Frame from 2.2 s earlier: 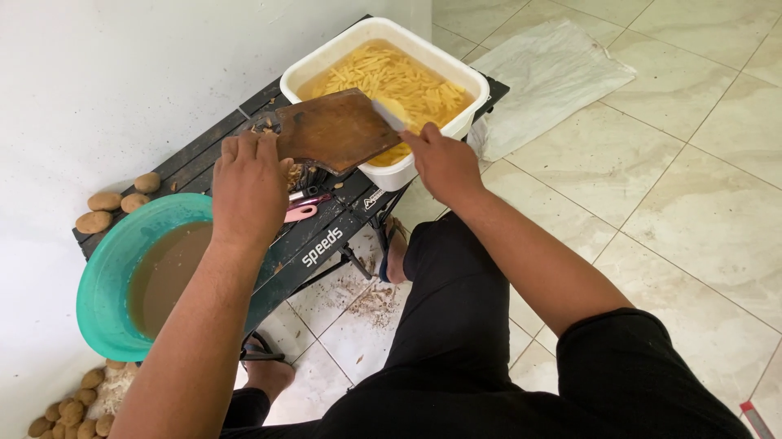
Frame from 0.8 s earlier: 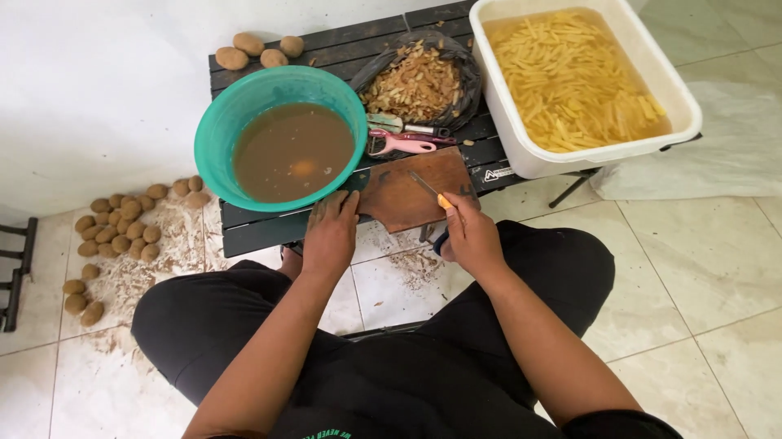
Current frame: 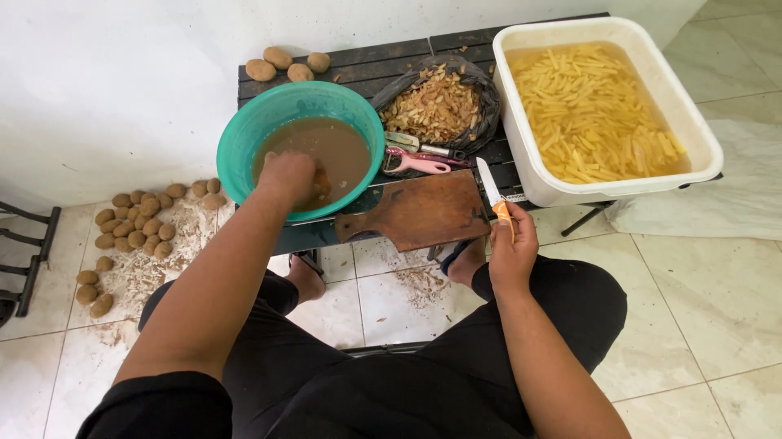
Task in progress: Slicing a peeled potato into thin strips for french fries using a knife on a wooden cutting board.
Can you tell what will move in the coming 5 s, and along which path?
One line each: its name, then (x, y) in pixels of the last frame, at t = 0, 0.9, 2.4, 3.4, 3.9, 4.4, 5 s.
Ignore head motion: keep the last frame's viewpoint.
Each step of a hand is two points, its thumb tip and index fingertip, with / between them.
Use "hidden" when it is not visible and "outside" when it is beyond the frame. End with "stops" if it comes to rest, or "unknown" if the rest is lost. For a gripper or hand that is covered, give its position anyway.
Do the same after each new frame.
orange-handled knife: (495, 196) (489, 200) (461, 216) (439, 244) (439, 229) stops
peeled potato: (318, 183) (319, 154) (429, 208) (424, 215) (424, 215) (420, 218) (417, 218)
left hand: (323, 190)/(311, 181) (322, 172)/(315, 138) (429, 215)/(433, 192) (429, 234)/(424, 201) (429, 232)/(422, 203) (412, 228)/(436, 205) (409, 226)/(423, 215)
right hand: (503, 222)/(504, 204) (498, 222)/(497, 205) (473, 239)/(469, 216) (441, 271)/(437, 235) (450, 269)/(446, 231) stops

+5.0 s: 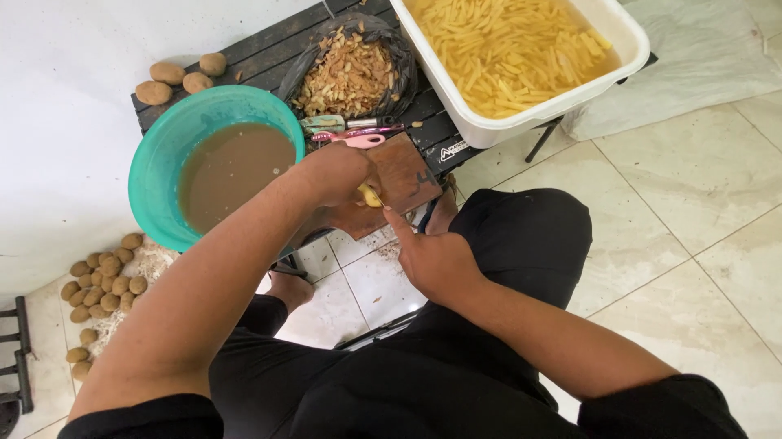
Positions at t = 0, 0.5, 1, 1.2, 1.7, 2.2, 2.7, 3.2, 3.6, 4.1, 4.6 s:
orange-handled knife: (381, 205) (381, 203) (380, 196) (375, 190) (367, 190) (389, 210) (381, 200) (373, 190) (370, 190) (382, 201) (390, 206)
left hand: (363, 207)/(374, 191) (362, 201)/(375, 190) (362, 200)/(377, 189) (363, 199)/(376, 189) (360, 203)/(371, 190) (360, 202)/(374, 189) (358, 197)/(371, 181) (357, 197)/(372, 180) (359, 196)/(371, 185) (357, 192)/(372, 179) (361, 196)/(387, 168)
right hand: (413, 244)/(391, 205) (411, 244)/(391, 204) (412, 235)/(388, 197) (403, 234)/(382, 193) (399, 223)/(374, 189) (419, 239)/(395, 212) (409, 226)/(386, 200) (401, 214)/(387, 196) (393, 217)/(382, 198) (410, 226)/(388, 200) (406, 223)/(398, 204)

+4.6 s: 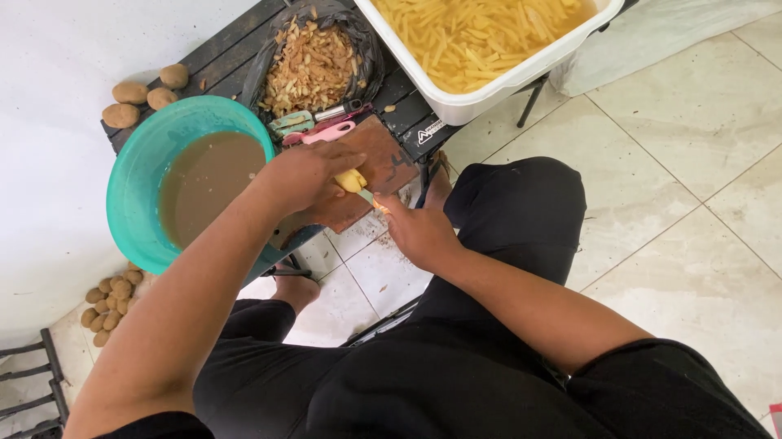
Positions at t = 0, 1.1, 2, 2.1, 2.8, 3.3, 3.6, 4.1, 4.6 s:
orange-handled knife: (371, 199) (360, 192) (359, 198) (358, 196) (358, 199) (367, 196) (378, 195) (361, 192) (356, 194)
left hand: (341, 191)/(364, 160) (329, 179)/(328, 174) (331, 195)/(348, 184) (331, 195)/(344, 183) (333, 200)/(342, 185) (333, 189)/(342, 177) (330, 185)/(345, 177) (335, 193)/(342, 183) (338, 194)/(343, 181)
right hand: (391, 214)/(380, 195) (386, 216)/(373, 194) (405, 216)/(361, 192) (403, 219)/(364, 192) (403, 221)/(366, 193) (399, 222)/(376, 191) (413, 221)/(390, 193) (400, 210)/(363, 187) (395, 216)/(361, 190)

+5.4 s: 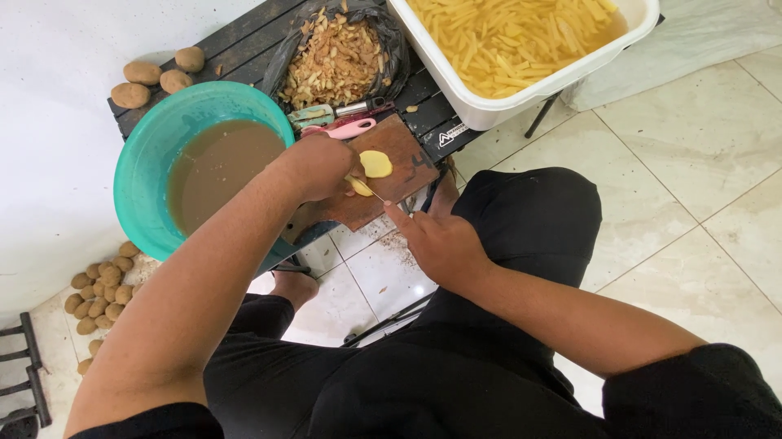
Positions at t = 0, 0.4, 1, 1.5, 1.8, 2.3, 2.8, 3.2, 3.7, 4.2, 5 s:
orange-handled knife: (379, 198) (377, 201) (368, 193) (369, 197) (375, 199) (388, 201) (381, 200) (378, 216) (370, 209) (367, 207) (366, 205)
peeled potato: (359, 185) (360, 187) (362, 186) (360, 185) (361, 181) (371, 175) (356, 194) (347, 197) (354, 196) stops
left hand: (352, 193)/(357, 180) (350, 192)/(359, 179) (349, 190)/(362, 179) (346, 190)/(359, 180) (348, 197)/(361, 170) (381, 194)/(369, 166) (358, 211)/(356, 192) (360, 206)/(345, 184) (358, 202)/(352, 180) stops
right hand: (409, 225)/(385, 200) (409, 228)/(384, 203) (398, 214)/(367, 191) (395, 222)/(377, 206) (397, 219)/(378, 199) (395, 219)/(396, 205) (399, 220)/(390, 199) (396, 244)/(383, 207) (392, 248)/(377, 207) stops

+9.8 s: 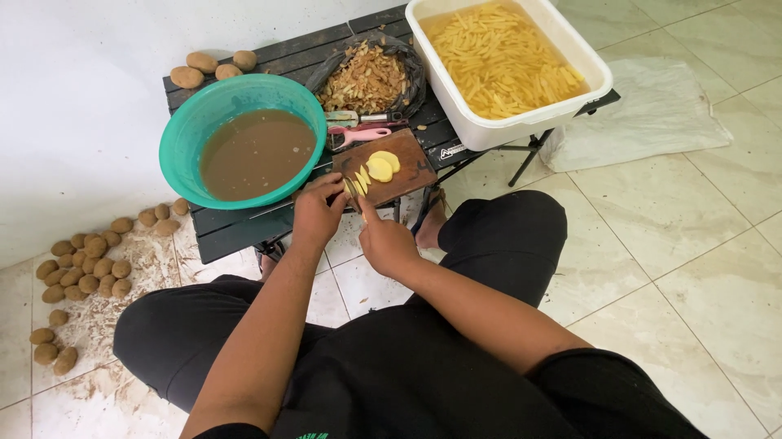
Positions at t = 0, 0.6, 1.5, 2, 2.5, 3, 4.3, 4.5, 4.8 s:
orange-handled knife: (358, 195) (354, 198) (420, 179) (416, 177) (417, 180) (387, 188) (369, 193) (365, 190) (364, 189)
peeled potato: (353, 187) (354, 190) (359, 179) (359, 169) (382, 167) (364, 160) (355, 186) stops
left hand: (347, 196)/(345, 185) (345, 194)/(343, 186) (365, 191)/(350, 169) (368, 180)/(352, 157) (390, 186)/(382, 161) (357, 164)/(354, 162) (360, 197)/(353, 182) stops
right hand: (368, 228)/(367, 196) (364, 234)/(362, 199) (425, 198)/(420, 164) (423, 202)/(418, 168) (422, 204)/(417, 171) (405, 220)/(392, 191) (381, 229)/(377, 196) (377, 225)/(373, 190) (374, 224)/(369, 190)

